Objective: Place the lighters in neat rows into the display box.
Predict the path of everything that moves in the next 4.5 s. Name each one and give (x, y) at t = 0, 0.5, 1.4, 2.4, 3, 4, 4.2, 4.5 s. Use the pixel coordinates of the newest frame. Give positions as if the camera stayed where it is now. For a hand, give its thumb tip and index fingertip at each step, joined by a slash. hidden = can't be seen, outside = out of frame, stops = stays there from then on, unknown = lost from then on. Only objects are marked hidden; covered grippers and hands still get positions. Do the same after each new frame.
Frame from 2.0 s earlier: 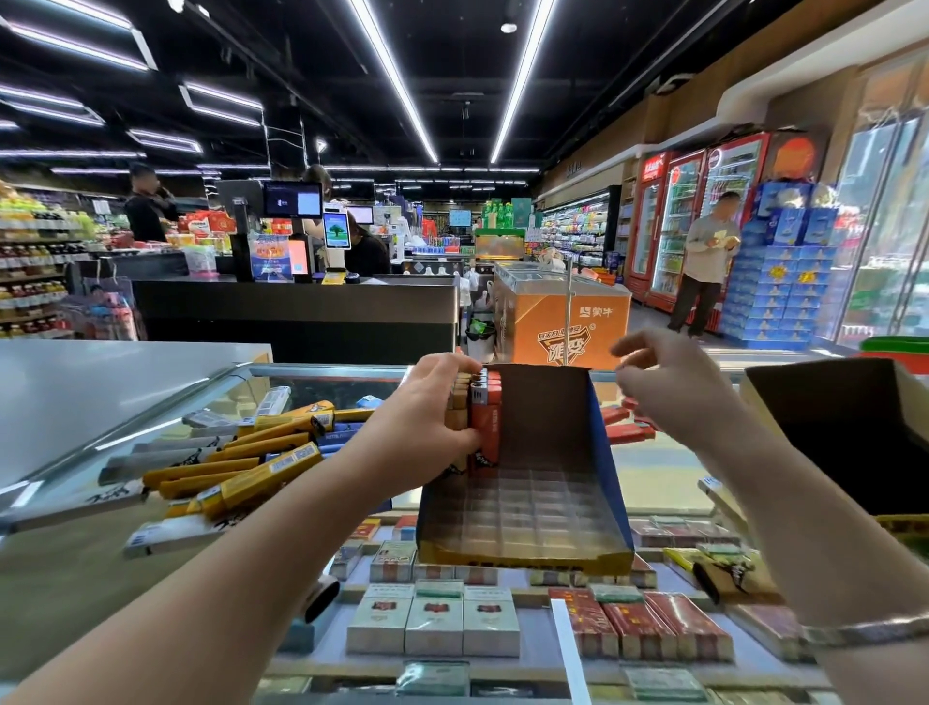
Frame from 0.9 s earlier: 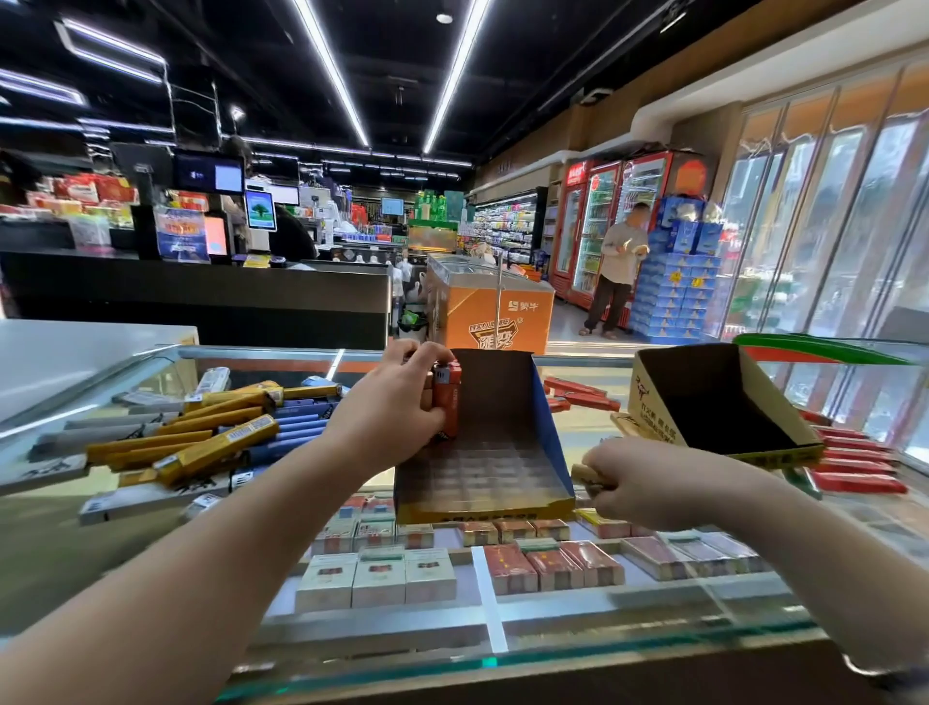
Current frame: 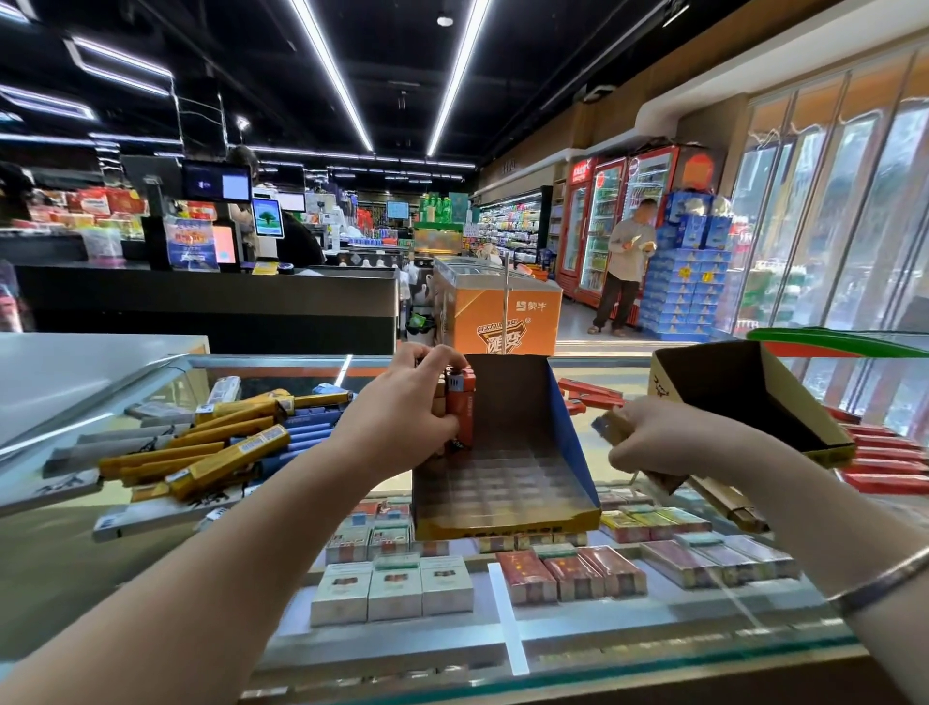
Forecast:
tan lighter: hidden hidden (485, 355) (448, 421) (439, 425) stops
tan lighter: hidden hidden hidden (542, 368) (533, 372) (526, 375) (522, 397) (517, 403)
bunch of tan lighters: (639, 451) (667, 470) (543, 341) (554, 362) (543, 366) (538, 365) (536, 382) hidden
left hand: (463, 410)/(465, 354) (462, 410)/(465, 356) (503, 400)/(502, 334) (450, 396)/(469, 375) (450, 400)/(469, 374) (478, 357)/(480, 323) (491, 367)/(498, 349) (493, 370)/(486, 362)
right hand: (605, 467)/(611, 452) (639, 487)/(634, 453) (503, 333)/(504, 327) (496, 361)/(504, 349) (488, 369)/(492, 360) (476, 369)/(489, 374) (463, 414)/(472, 405) (479, 342)/(470, 406)

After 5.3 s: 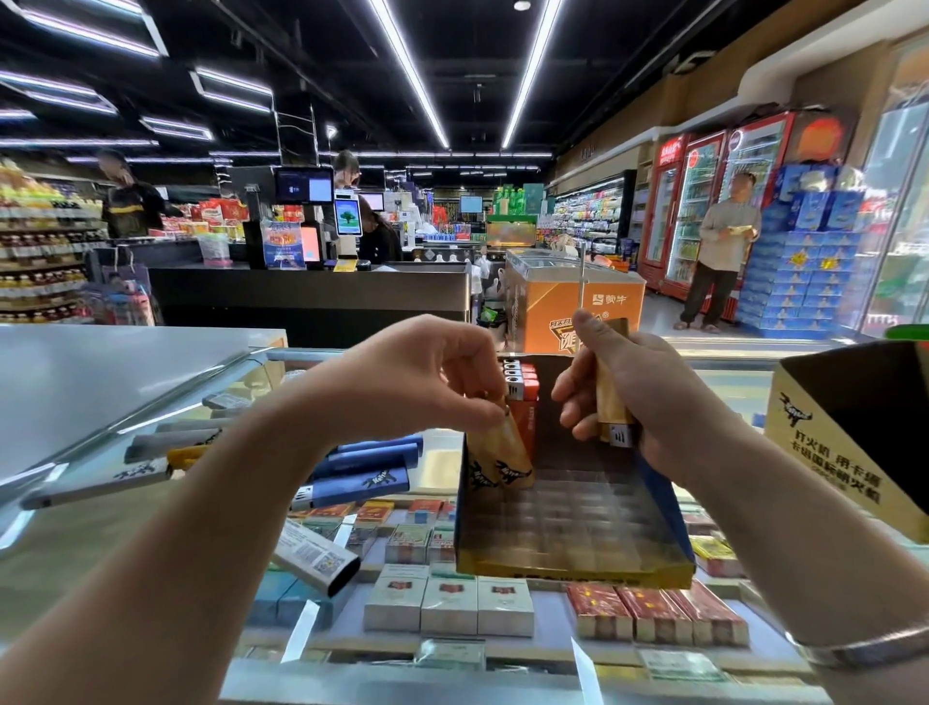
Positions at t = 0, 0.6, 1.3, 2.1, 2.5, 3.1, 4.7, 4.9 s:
lighter display box: (570, 491) (570, 491) (570, 491) (570, 491) (570, 491) (571, 479) (568, 467) (568, 467)
tan lighter: (614, 385) (609, 386) (605, 379) (551, 353) (490, 402) (485, 457) (481, 475) (481, 475)
left hand: (506, 422)/(508, 404) (510, 421)/(519, 400) (513, 426)/(537, 401) (522, 323)/(531, 283) (490, 360)/(517, 336) (511, 427)/(541, 407) (545, 443)/(563, 404) (535, 436)/(546, 400)
right hand: (569, 310)/(565, 374) (563, 311)/(562, 375) (584, 289)/(572, 367) (557, 346)/(567, 341) (576, 337)/(577, 335) (563, 350)/(561, 360) (728, 422)/(724, 423) (716, 438)/(707, 425)

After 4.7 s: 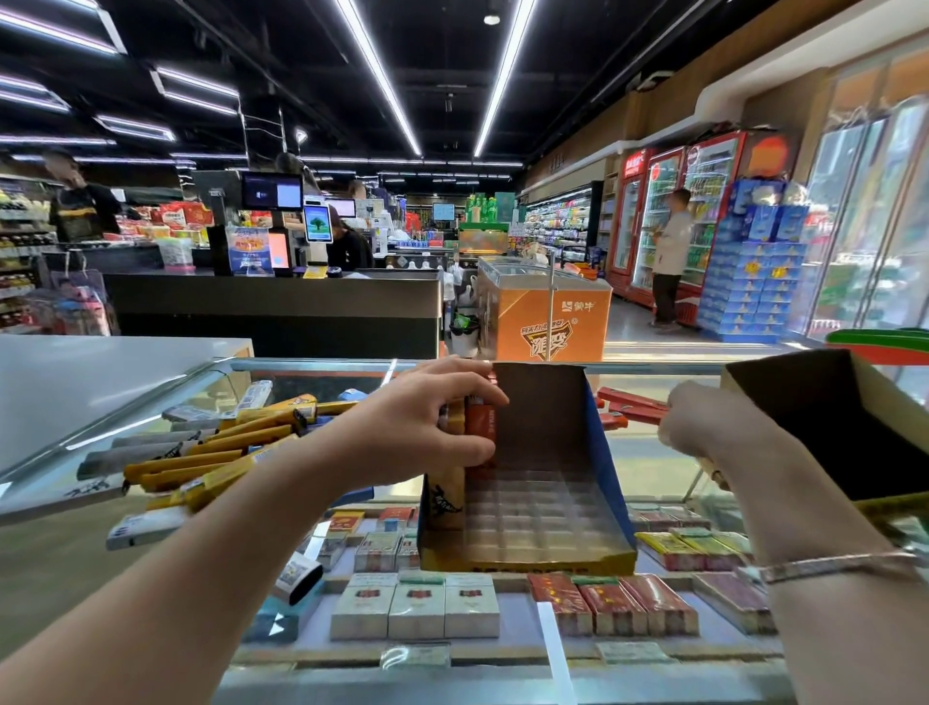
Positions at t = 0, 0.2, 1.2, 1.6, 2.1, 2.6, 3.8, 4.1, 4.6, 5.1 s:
tan lighter: (714, 472) hidden hidden hidden hidden (618, 361) (579, 381) (576, 379) (576, 380) (568, 391)
red lighter: hidden hidden hidden hidden (596, 411) (560, 328) (477, 416) (475, 423) (475, 444) (473, 447)
red lighter: hidden hidden hidden hidden hidden (591, 339) (560, 363) (558, 361) (559, 359) (527, 358)
left hand: (502, 447)/(519, 411) (493, 441)/(503, 407) (491, 437)/(496, 408) (489, 436)/(497, 409) (490, 438)/(499, 417) (512, 388)/(517, 336) (487, 373)/(495, 353) (486, 385)/(496, 374) (506, 380)/(500, 394) (505, 400)/(529, 349)
right hand: (674, 424)/(671, 425) (664, 439)/(656, 427) (600, 417)/(586, 413) (574, 410)/(558, 396) (606, 437)/(593, 410) (556, 325)/(551, 317) (534, 334)/(540, 319) (531, 331)/(537, 318) (532, 325)/(538, 315) (531, 304)/(525, 325)

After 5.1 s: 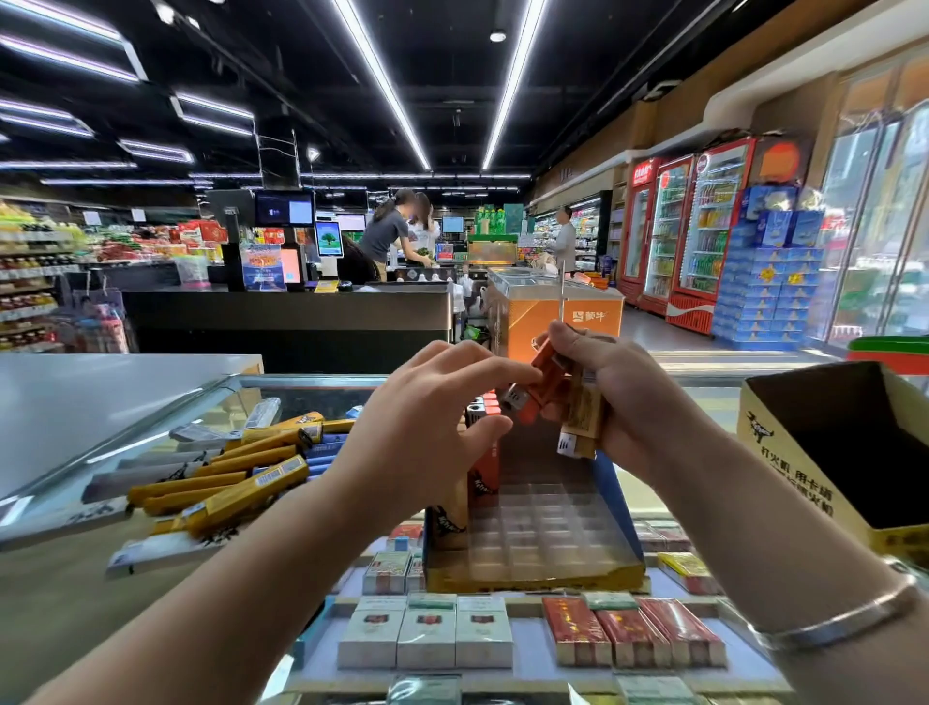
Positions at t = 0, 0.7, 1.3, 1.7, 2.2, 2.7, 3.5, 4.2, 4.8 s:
tan lighter: (582, 410) (582, 417) (590, 409) (585, 412) (569, 384) (524, 361) (506, 439) (509, 466) (483, 486)
red lighter: (539, 378) (488, 402) (492, 464) (486, 470) (483, 478) (483, 478) (483, 478) (483, 478) hidden
left hand: (515, 421)/(540, 367) (505, 356)/(507, 326) (518, 429)/(518, 414) (519, 419)/(501, 424) (561, 447)/(552, 380) (510, 362)/(511, 328) (511, 392)/(532, 374) (523, 425)/(538, 403) (503, 437)/(531, 426)
right hand: (541, 320)/(535, 342) (537, 338)/(526, 372) (550, 325)/(542, 355) (557, 318)/(549, 358) (562, 309)/(551, 339) (524, 324)/(510, 363) (547, 381)/(546, 365) (544, 376)/(546, 363) (541, 376)/(542, 364)

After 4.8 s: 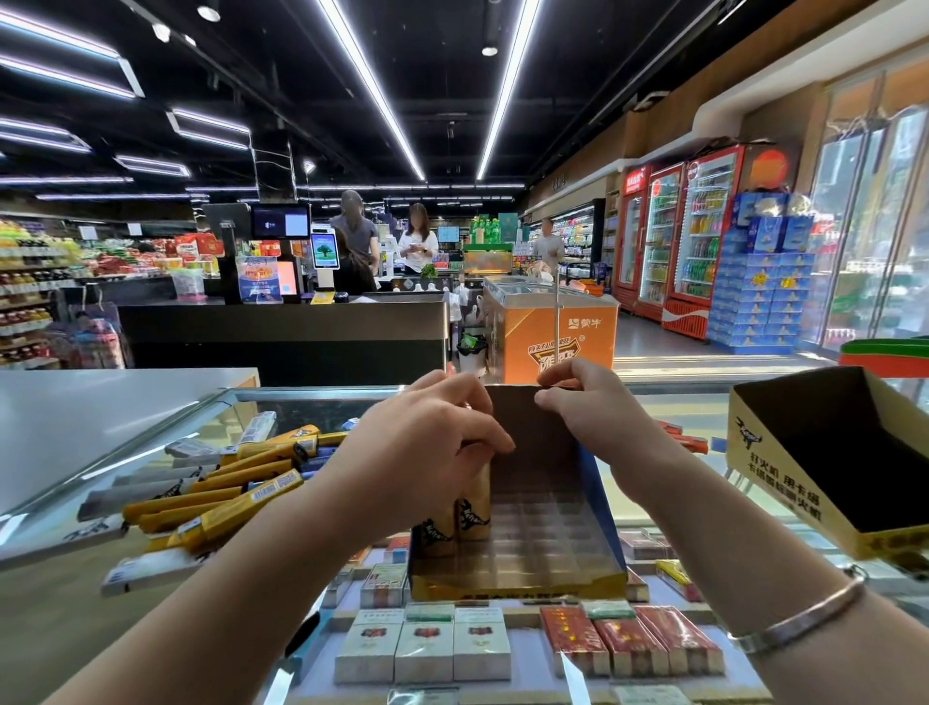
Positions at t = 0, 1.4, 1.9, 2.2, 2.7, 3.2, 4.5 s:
red lighter: hidden (619, 418) (615, 425) (625, 396) (535, 416) (462, 384) hidden
red lighter: hidden hidden hidden hidden (572, 418) (562, 430) (514, 407)
red lighter: hidden hidden hidden (665, 453) (594, 428) (584, 448) (581, 492)
left hand: (496, 448)/(523, 437) (493, 441)/(481, 444) (490, 440)/(488, 436) (494, 441)/(497, 427) (535, 444)/(538, 383) (471, 359)/(467, 336) (508, 432)/(503, 420)
right hand: (533, 386)/(534, 375) (645, 416)/(632, 406) (636, 434)/(628, 425) (614, 413)/(623, 408) (521, 367)/(512, 365) (508, 374)/(492, 380) (490, 432)/(490, 429)

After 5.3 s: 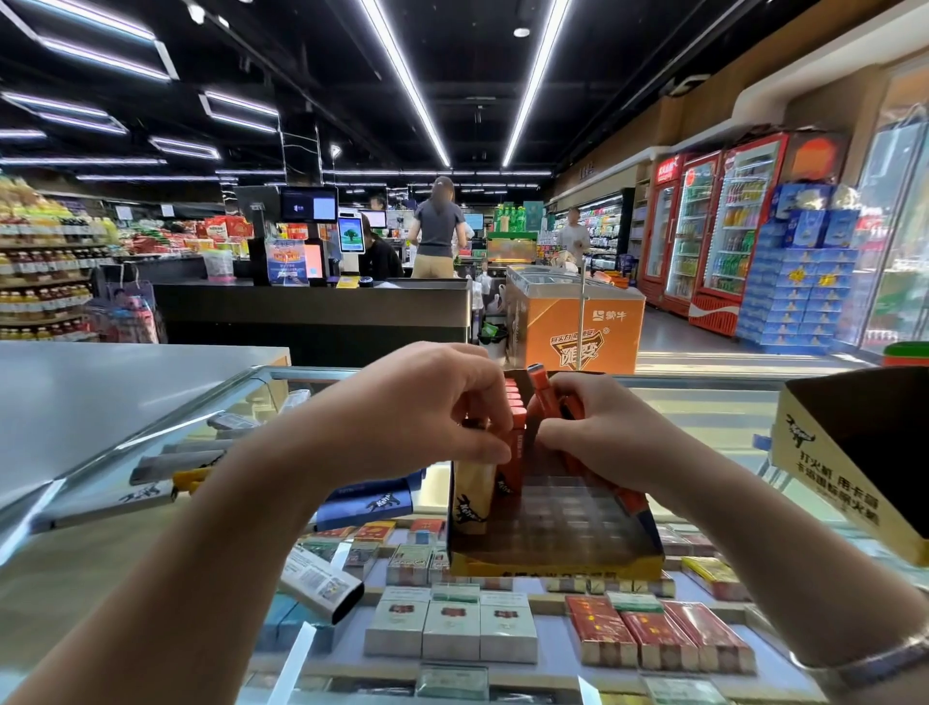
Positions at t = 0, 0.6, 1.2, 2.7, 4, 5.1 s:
lighter display box: (552, 491) (552, 491) (552, 491) (552, 491) (554, 483) (573, 484)
red lighter: (549, 404) (554, 391) (521, 432) (513, 468) hidden hidden
red lighter: (621, 491) (632, 480) (637, 441) (541, 390) (511, 475) (532, 476)
left hand: (516, 457)/(515, 439) (543, 394)/(535, 358) (530, 401)/(549, 376) (528, 350)/(542, 325) (542, 461)/(561, 411) (393, 486)/(437, 490)
right hand: (522, 427)/(517, 418) (531, 424)/(522, 420) (555, 361)/(561, 384) (607, 343)/(602, 344) (594, 424)/(575, 370) (579, 420)/(580, 364)

